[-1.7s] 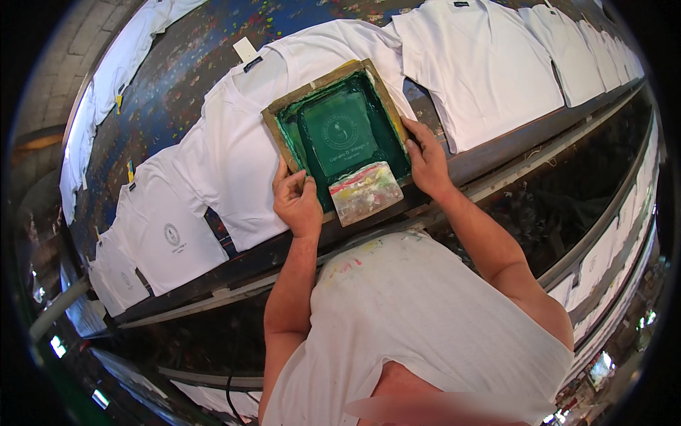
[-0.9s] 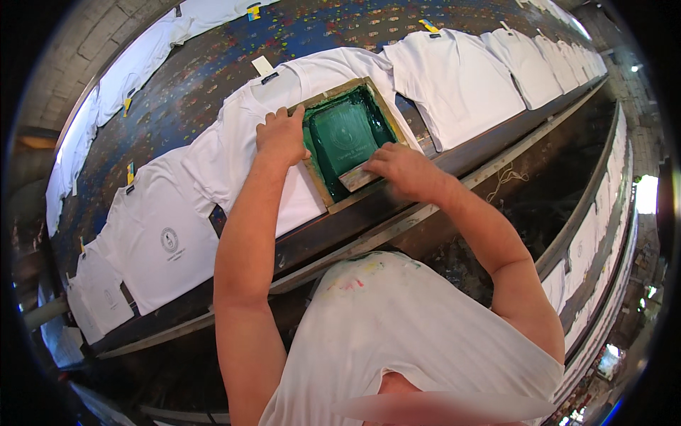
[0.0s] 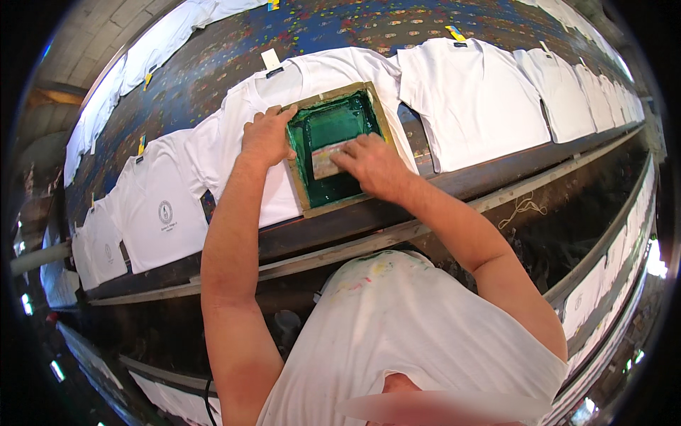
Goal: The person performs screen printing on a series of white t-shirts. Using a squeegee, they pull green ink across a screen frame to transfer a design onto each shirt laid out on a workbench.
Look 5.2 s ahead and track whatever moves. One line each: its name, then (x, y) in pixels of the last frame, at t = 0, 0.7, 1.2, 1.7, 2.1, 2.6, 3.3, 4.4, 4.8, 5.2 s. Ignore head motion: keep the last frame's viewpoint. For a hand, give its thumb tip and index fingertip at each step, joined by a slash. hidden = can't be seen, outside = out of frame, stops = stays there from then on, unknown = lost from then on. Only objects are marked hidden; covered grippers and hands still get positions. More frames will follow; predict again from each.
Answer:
wooden screen printing frame with green mesh: (338, 148) (341, 149) (343, 149) (339, 149) (339, 147) (339, 144) (475, 118) (506, 116) stops
paint-stained squeegee: (338, 159) (330, 128) (342, 155) (338, 157) (347, 192) (355, 198) (482, 173) (517, 158) stops
left hand: (289, 160)/(293, 109) (289, 159)/(292, 111) (292, 156)/(295, 109) (291, 153)/(292, 106) (302, 161)/(284, 139) (302, 178)/(302, 162) (442, 149)/(441, 133) (483, 140)/(485, 130) stops
right hand: (356, 168)/(339, 157) (352, 132)/(333, 126) (370, 149)/(348, 144) (366, 159)/(340, 152) (367, 202)/(349, 191) (397, 147)/(400, 127) (508, 134)/(502, 120) (533, 133)/(530, 120) stops

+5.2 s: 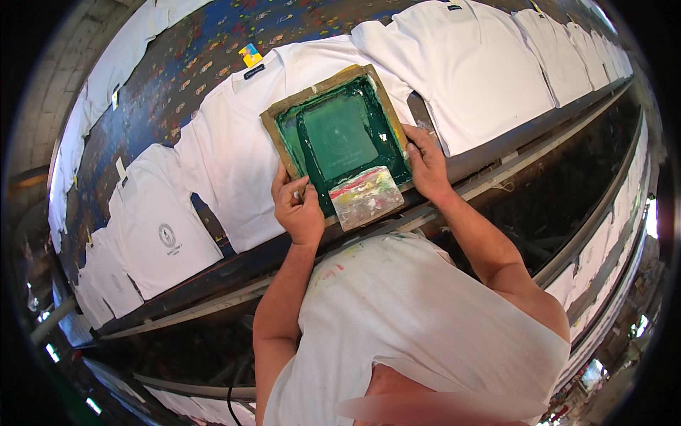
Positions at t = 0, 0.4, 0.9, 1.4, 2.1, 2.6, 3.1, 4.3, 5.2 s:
paint-stained squeegee: (366, 198) (364, 197) (357, 191) (380, 126) (331, 132) (356, 186) (346, 166) (353, 189) (366, 201)
left hand: (309, 184)/(306, 177) (307, 185)/(301, 173) (287, 157)/(285, 101) (300, 150)/(297, 99) (299, 153)/(297, 98) (287, 159)/(286, 100) (285, 158)/(285, 101) (290, 154)/(265, 117) (302, 184)/(305, 169)
right hand: (409, 145)/(403, 128) (404, 145)/(403, 124) (378, 201)/(361, 188) (389, 143)/(395, 127) (355, 143)/(344, 126) (379, 173)/(361, 172) (371, 165)/(345, 161) (379, 185)/(355, 180) (398, 142)/(394, 122)

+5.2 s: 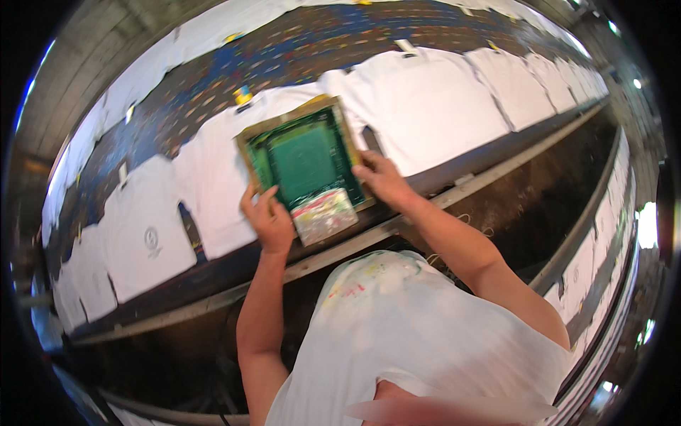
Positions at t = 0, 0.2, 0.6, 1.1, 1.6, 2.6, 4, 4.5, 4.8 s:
wooden screen printing frame with green mesh: (304, 164) (321, 153) (436, 125) (464, 122) (456, 115) (451, 117) (453, 116) stops
paint-stained squeegee: (323, 216) (343, 207) (461, 166) (487, 156) (481, 148) (483, 142) (464, 117) (468, 113) (456, 94)
left hand: (272, 202)/(274, 187) (281, 192)/(280, 178) (413, 152)/(414, 135) (448, 145)/(451, 134) (439, 139)/(441, 131) (434, 138)/(434, 132) (432, 132)/(429, 122) (432, 127)/(428, 121) (435, 127)/(430, 122)
right hand: (354, 169)/(353, 155) (370, 155)/(366, 140) (477, 133)/(470, 122) (499, 132)/(495, 123) (488, 128)/(485, 114) (497, 126)/(495, 112) (476, 118)/(467, 110) (482, 109)/(470, 106) (472, 96)/(458, 90)

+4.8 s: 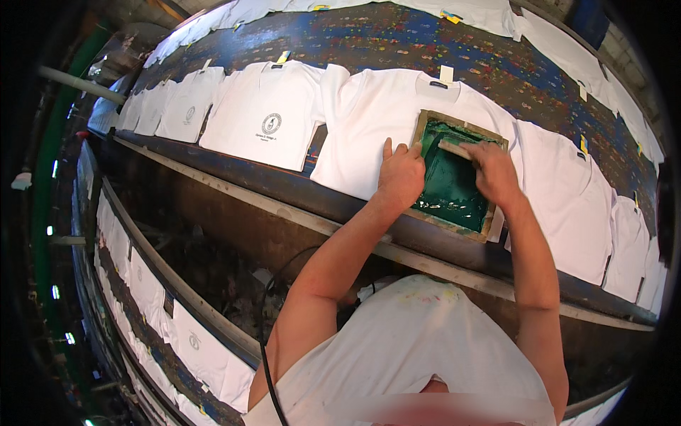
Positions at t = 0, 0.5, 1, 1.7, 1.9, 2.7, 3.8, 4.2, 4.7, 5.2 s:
wooden screen printing frame with green mesh: (455, 175) (457, 174) (457, 171) (454, 171) (455, 171) (460, 176) (573, 240) (569, 234) stops
paint-stained squeegee: (461, 151) (461, 168) (450, 189) (442, 213) (442, 213) (449, 228) (579, 284) (577, 274) (579, 273) (583, 272)
left hand: (413, 170)/(415, 163) (412, 169)/(418, 161) (414, 169)/(418, 163) (414, 165)/(417, 150) (413, 166)/(419, 147) (413, 173)/(423, 163) (546, 246)/(555, 236) (544, 238)/(553, 231) (544, 239)/(550, 232) (545, 236)/(551, 219)
right hand: (481, 166)/(465, 148) (485, 178)/(466, 161) (470, 203)/(454, 185) (461, 224)/(453, 208) (474, 270)/(471, 256) (505, 212)/(503, 196) (586, 275)/(591, 263) (583, 266)/(587, 254) (582, 268)/(587, 254) (584, 270)/(593, 256)

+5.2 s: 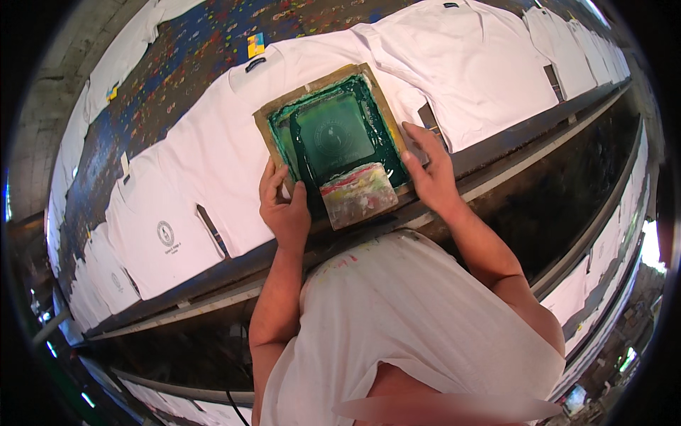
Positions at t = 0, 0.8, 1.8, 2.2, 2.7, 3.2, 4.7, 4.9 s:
wooden screen printing frame with green mesh: (332, 141) (339, 148) (342, 146) (337, 143) (326, 144) (334, 146) (513, 145) (534, 138)
paint-stained squeegee: (359, 196) (338, 153) (342, 199) (336, 164) (355, 193) (325, 136) (512, 215) (536, 201)
left hand: (299, 182)/(285, 163) (276, 155)/(283, 101) (279, 152)/(283, 99) (275, 156)/(239, 97) (271, 162)/(231, 120) (279, 160)/(258, 143) (491, 165)/(490, 159) (521, 158)/(519, 155)
right hand: (398, 160)/(400, 131) (370, 142)/(347, 138) (375, 197)/(351, 188) (359, 146)/(339, 143) (371, 180)/(346, 181) (360, 130)/(329, 128) (549, 172)/(543, 155) (560, 166)/(555, 151)

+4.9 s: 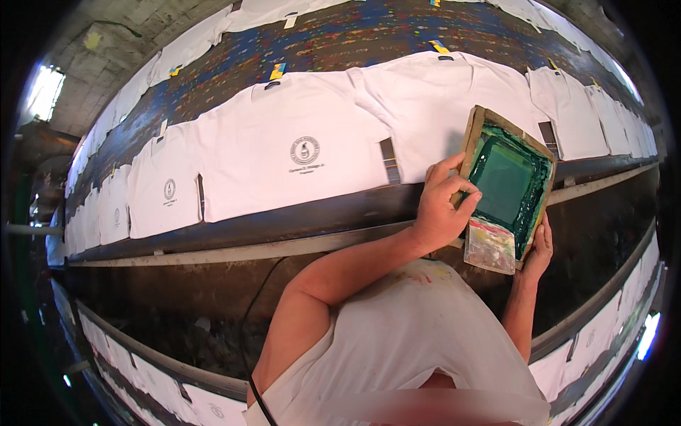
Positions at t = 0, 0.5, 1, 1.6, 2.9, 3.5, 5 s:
wooden screen printing frame with green mesh: (504, 185) (538, 183) (559, 178) (503, 135) stops
paint-stained squeegee: (491, 246) (534, 236) (553, 226) (520, 179) (518, 179) (515, 176) (501, 113)
left hand: (474, 195)/(472, 191) (523, 193)/(526, 184) (534, 181)/(542, 169) (483, 158)/(489, 146) (479, 159)/(482, 148) (473, 159)/(476, 146) (471, 149)/(470, 131)
right hand: (541, 225)/(539, 210) (564, 215)/(561, 203) (584, 211)/(583, 201) (538, 150)/(535, 136) (536, 155)/(534, 140) (535, 151)/(533, 134) (519, 122)/(505, 110)

